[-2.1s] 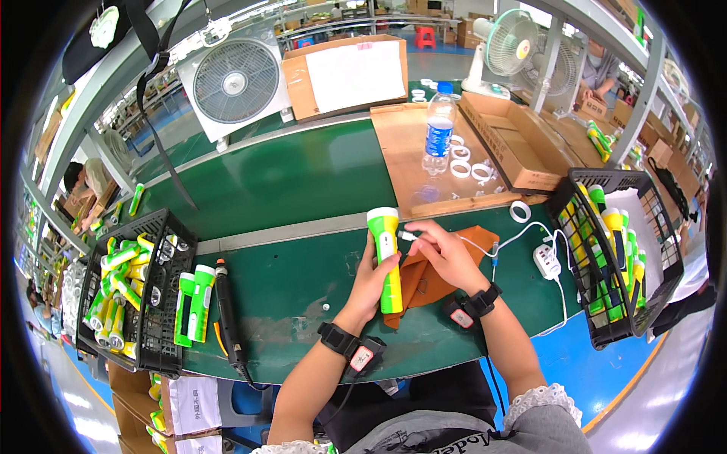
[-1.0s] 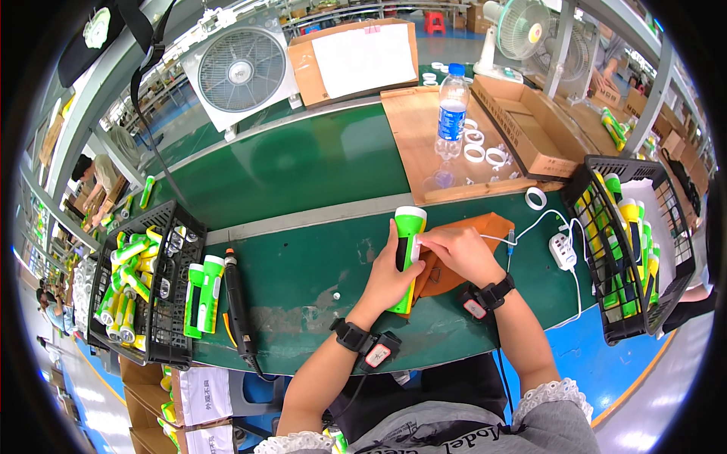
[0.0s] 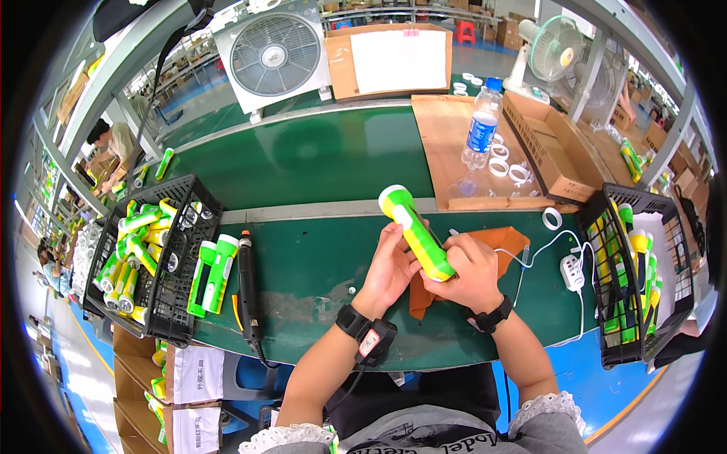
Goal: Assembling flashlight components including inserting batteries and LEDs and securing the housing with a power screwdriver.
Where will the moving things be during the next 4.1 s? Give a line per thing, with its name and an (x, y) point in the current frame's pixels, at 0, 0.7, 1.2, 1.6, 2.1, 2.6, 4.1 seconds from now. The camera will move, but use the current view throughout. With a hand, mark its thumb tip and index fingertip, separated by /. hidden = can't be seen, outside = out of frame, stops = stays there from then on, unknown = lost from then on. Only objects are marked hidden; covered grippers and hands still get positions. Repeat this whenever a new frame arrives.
green and yellow flashlight: (417, 234) hidden hidden (652, 281) hidden hidden hidden
green and yellow flashlight: hidden hidden hidden (119, 242) (321, 265) (409, 237) (400, 245)
left hand: (397, 226)/(414, 218) (244, 284)/(246, 266) (162, 264)/(158, 256) (123, 234)/(122, 229) (342, 306)/(307, 226) (395, 220)/(417, 216) (392, 217)/(388, 208)

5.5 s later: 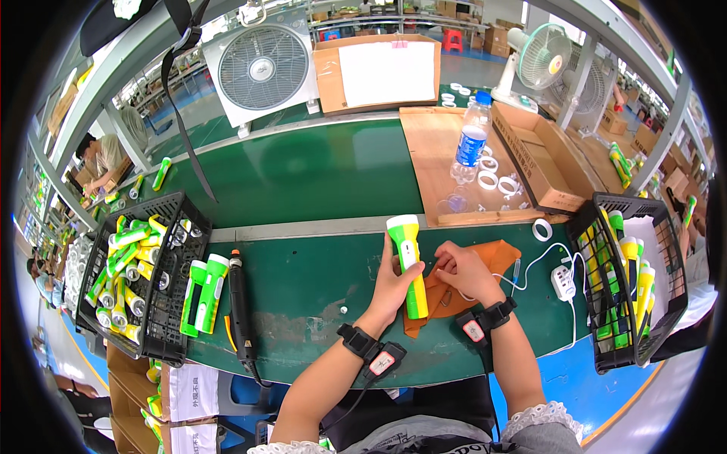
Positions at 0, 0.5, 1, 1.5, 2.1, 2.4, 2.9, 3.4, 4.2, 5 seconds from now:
green and yellow flashlight: (410, 267) (416, 268) (414, 270) (399, 255) (384, 248) (380, 256) (368, 258) (373, 254) (216, 346) (308, 272)
white charging cable: (517, 285) (517, 276) (520, 270) (522, 265) (511, 271) stops
black power screwdriver: (240, 309) (240, 309) (240, 309) (240, 309) (240, 309) (240, 309) (240, 309) (240, 309) (240, 309) (402, 332)
left hand: (420, 266)/(395, 235) (420, 261)/(407, 239) (429, 270)/(413, 241) (404, 250)/(399, 241) (367, 238)/(397, 240) (384, 248)/(394, 243) (386, 256)/(383, 242) (383, 252)/(387, 241) (197, 370)/(216, 340) (307, 290)/(295, 265)
right hand: (439, 270)/(443, 259) (440, 257)/(436, 245) (443, 261)/(441, 254) (459, 242)/(458, 235) (410, 297)/(391, 288) (398, 298)/(421, 282) (392, 302)/(420, 293) (393, 301)/(417, 287) (273, 313)/(242, 314) (364, 303)/(477, 217)

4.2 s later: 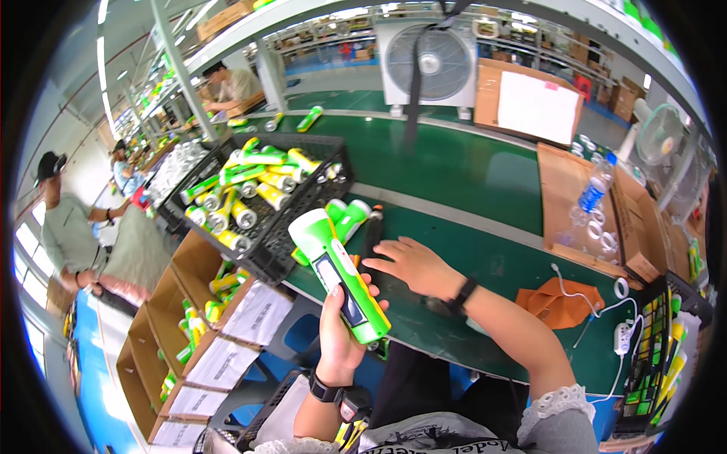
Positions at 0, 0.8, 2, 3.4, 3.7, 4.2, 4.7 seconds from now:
green and yellow flashlight: (340, 277) (433, 251) (444, 260) (448, 255) stops
black power screwdriver: (373, 236) (559, 280) (442, 253) (453, 262) (518, 271) (594, 263) (607, 277)
left hand: (333, 285)/(359, 267) (437, 263)/(435, 238) (446, 270)/(452, 250) (451, 269)/(457, 246) (452, 278)/(461, 255) (436, 375)/(435, 361) (450, 339)/(455, 328)
right hand: (402, 270)/(377, 259) (532, 264)/(612, 227) (470, 286)/(447, 222) (487, 266)/(463, 202) (525, 330)/(537, 156) (636, 268)/(613, 185) (673, 263)/(639, 211)

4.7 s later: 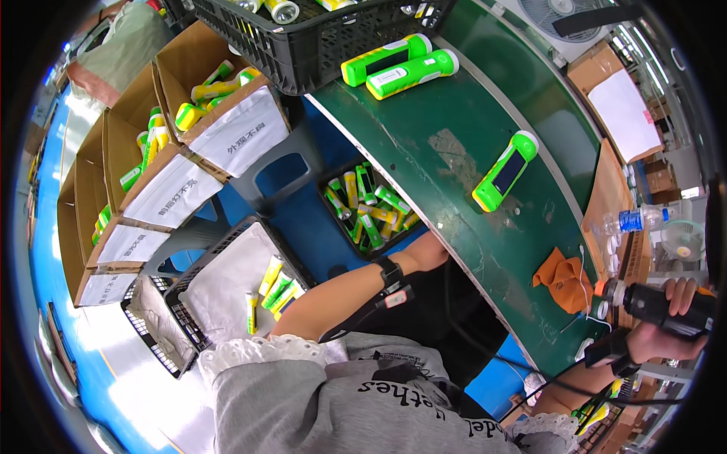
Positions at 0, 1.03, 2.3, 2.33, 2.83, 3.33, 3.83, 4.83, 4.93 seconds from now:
green and yellow flashlight: (505, 171) (490, 161) (560, 183) (559, 182) (501, 152) (505, 169) (507, 174) stops
black power screwdriver: (661, 308) (528, 204) (562, 222) (562, 222) (537, 208) (666, 245) (645, 204) (638, 180) (639, 182)
left hand: (457, 251)/(467, 242) (500, 174)/(490, 153) (587, 215)/(581, 199) (587, 215)/(580, 199) (519, 176)/(535, 138) (531, 168)/(543, 155) (530, 175)/(544, 166) stops

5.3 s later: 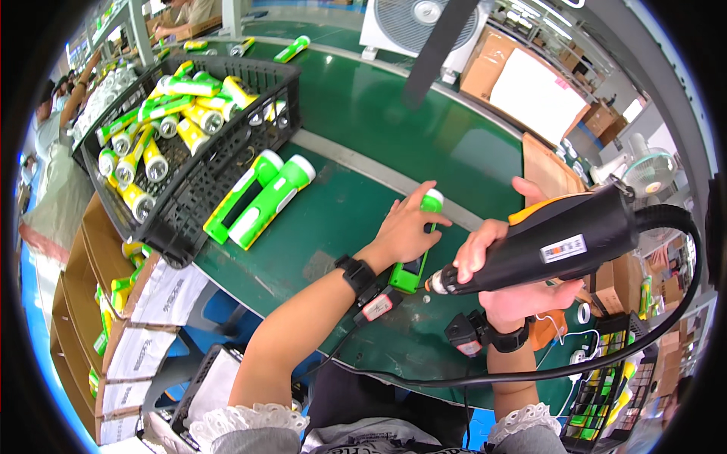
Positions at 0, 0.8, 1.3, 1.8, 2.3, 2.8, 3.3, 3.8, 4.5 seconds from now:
green and yellow flashlight: (418, 242) (419, 240) (417, 242) (418, 241) (419, 241) (419, 242) (419, 237) (401, 212) (441, 229)
black power screwdriver: (540, 247) (545, 245) (540, 244) (530, 250) (534, 250) (528, 256) (560, 295) (474, 323) (489, 333)
right hand: (594, 285)/(512, 178) (607, 291)/(530, 205) (610, 282)/(523, 190) (601, 312)/(518, 192) (607, 311)/(520, 191) (601, 314)/(518, 202) (560, 356)/(606, 221) (475, 312)/(430, 308) (457, 308)/(462, 284)

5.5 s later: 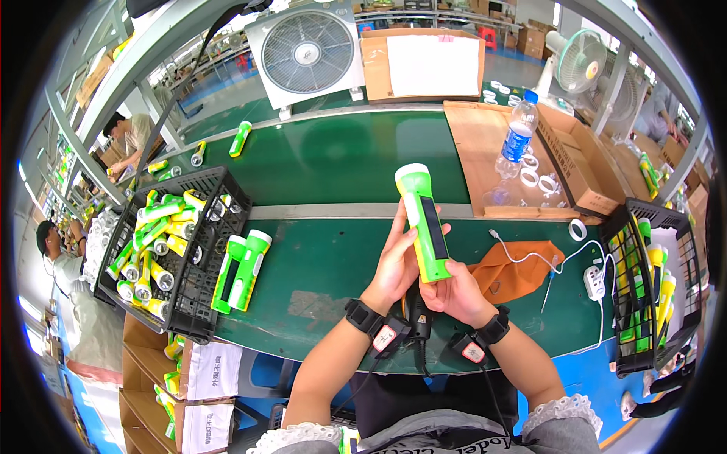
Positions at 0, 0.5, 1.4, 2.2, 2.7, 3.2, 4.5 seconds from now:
green and yellow flashlight: (424, 224) (423, 227) (392, 250) (393, 251) (423, 276) (488, 315) (486, 315)
black power screwdriver: (419, 306) (419, 306) (419, 306) (419, 306) (419, 306) (419, 296) (418, 288)
left hand: (413, 224)/(415, 196) (424, 244)/(423, 205) (379, 223)/(400, 245) (373, 249)/(383, 207) (453, 309)/(441, 241) (411, 347)/(390, 211) unknown
right hand: (449, 256)/(422, 264) (455, 255)/(420, 273) (415, 285)/(424, 257) (413, 289)/(418, 253) (421, 279)/(430, 245) (445, 278)/(466, 270) (497, 290)/(474, 299)

